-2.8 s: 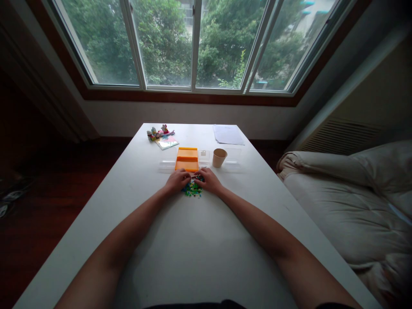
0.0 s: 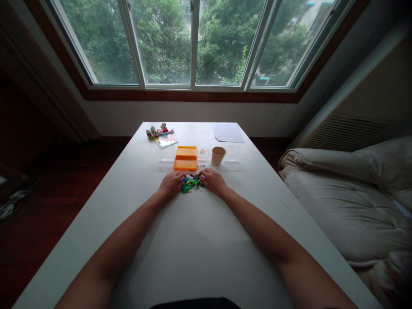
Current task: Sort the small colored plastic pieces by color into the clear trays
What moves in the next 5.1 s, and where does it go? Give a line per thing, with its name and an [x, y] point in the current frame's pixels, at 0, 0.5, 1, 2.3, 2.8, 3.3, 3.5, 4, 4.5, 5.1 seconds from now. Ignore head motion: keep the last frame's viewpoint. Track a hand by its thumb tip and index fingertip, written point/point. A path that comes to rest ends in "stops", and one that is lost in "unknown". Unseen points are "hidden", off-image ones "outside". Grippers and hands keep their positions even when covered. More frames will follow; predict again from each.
left hand: [183, 180]/[187, 177] [190, 183]/[190, 176] [187, 191]/[190, 177] [179, 180]/[182, 178] [176, 179]/[178, 177] [178, 185]/[180, 177] [180, 187]/[182, 177] stops
right hand: [200, 177]/[200, 176] [199, 181]/[198, 175] [200, 178]/[199, 175] [209, 177]/[206, 177] [206, 180]/[206, 174] [207, 186]/[205, 174] [207, 185]/[205, 174] unknown

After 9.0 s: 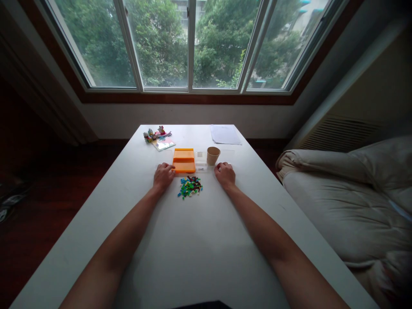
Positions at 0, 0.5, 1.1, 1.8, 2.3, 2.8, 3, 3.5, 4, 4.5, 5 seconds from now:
small blue plastic piece: hidden hidden hidden hidden hidden [178, 174] [175, 170] [162, 165] stops
small teal plastic piece: hidden hidden hidden hidden hidden hidden hidden hidden [203, 174] [210, 167] [226, 161]
left hand: [174, 171]/[176, 168] [174, 171]/[175, 166] [174, 171]/[175, 168] [179, 178]/[181, 178] [180, 182]/[182, 180] [177, 175]/[179, 174] [174, 171]/[175, 169] [160, 165]/[160, 162] [159, 166]/[160, 162] [170, 168]/[173, 166] [177, 174]/[180, 173]
right hand: [218, 167]/[218, 170] [218, 167]/[217, 169] [219, 166]/[218, 167] [208, 171]/[207, 174] [204, 176]/[203, 178] [201, 179]/[199, 179] [201, 180]/[199, 180] [203, 178]/[202, 179] [206, 175]/[202, 176] [213, 169]/[208, 168] [229, 162]/[225, 159]

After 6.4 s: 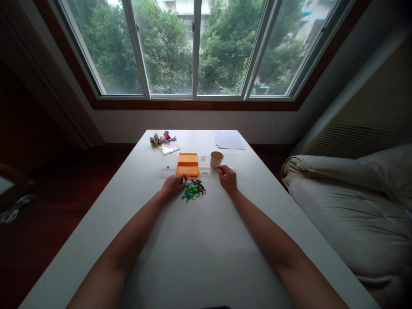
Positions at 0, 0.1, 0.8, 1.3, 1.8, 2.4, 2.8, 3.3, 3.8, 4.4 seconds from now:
small blue plastic piece: hidden hidden [184, 181] [183, 179] [178, 173] [174, 170] stops
left hand: [185, 184]/[186, 181] [184, 184]/[186, 181] [184, 185]/[185, 182] [182, 182]/[184, 181] [177, 174]/[180, 170] [172, 171]/[172, 163] [182, 177]/[186, 175] [187, 182]/[192, 180] [189, 183]/[195, 180] [188, 182]/[192, 182]
right hand: [221, 170]/[217, 168] [219, 171]/[215, 169] [217, 173]/[213, 171] [217, 173]/[213, 171] [217, 173]/[213, 171] [216, 174]/[212, 173] [205, 182]/[201, 181] [204, 183]/[200, 182] [204, 183]/[201, 182] [205, 183]/[203, 183]

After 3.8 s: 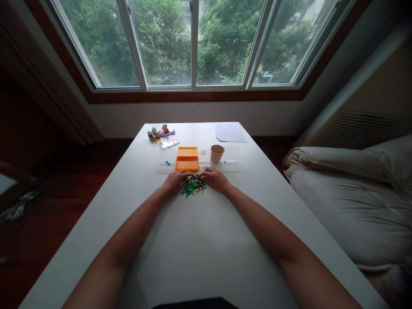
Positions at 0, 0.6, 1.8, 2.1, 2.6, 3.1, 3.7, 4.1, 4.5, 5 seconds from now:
left hand: [188, 179]/[194, 175] [187, 178]/[192, 178] [186, 176]/[189, 176] [186, 177]/[187, 176] [185, 177]/[186, 176] [185, 176]/[186, 176] [185, 176]/[186, 175] [186, 175]/[187, 176] [199, 166]/[201, 166] [216, 155]/[217, 154]
right hand: [204, 178]/[200, 177] [205, 178]/[203, 178] [204, 179]/[201, 178] [203, 179]/[200, 178] [203, 179]/[202, 180] [203, 179]/[203, 179] [204, 176]/[204, 177] [209, 171]/[207, 163] [208, 171]/[208, 166] [215, 169]/[213, 168]

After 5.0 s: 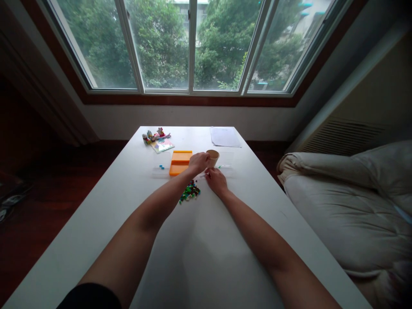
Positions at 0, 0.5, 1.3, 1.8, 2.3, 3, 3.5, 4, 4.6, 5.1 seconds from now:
brown paper cup: [212, 158] [198, 147] [201, 160] stops
left hand: [209, 159]/[210, 159] [196, 149]/[197, 148] [198, 162]/[200, 159] [188, 170]/[191, 164] [183, 176]/[185, 175] [180, 176]/[183, 175] [172, 172]/[175, 171] [181, 180]/[184, 179] stops
right hand: [207, 174]/[206, 173] [213, 173]/[212, 172] [218, 171]/[217, 170] [224, 169]/[222, 166] [219, 170]/[217, 166] [211, 171]/[209, 170] [197, 182]/[196, 182] [196, 180]/[196, 181] [212, 167]/[211, 164] [209, 171]/[209, 171]

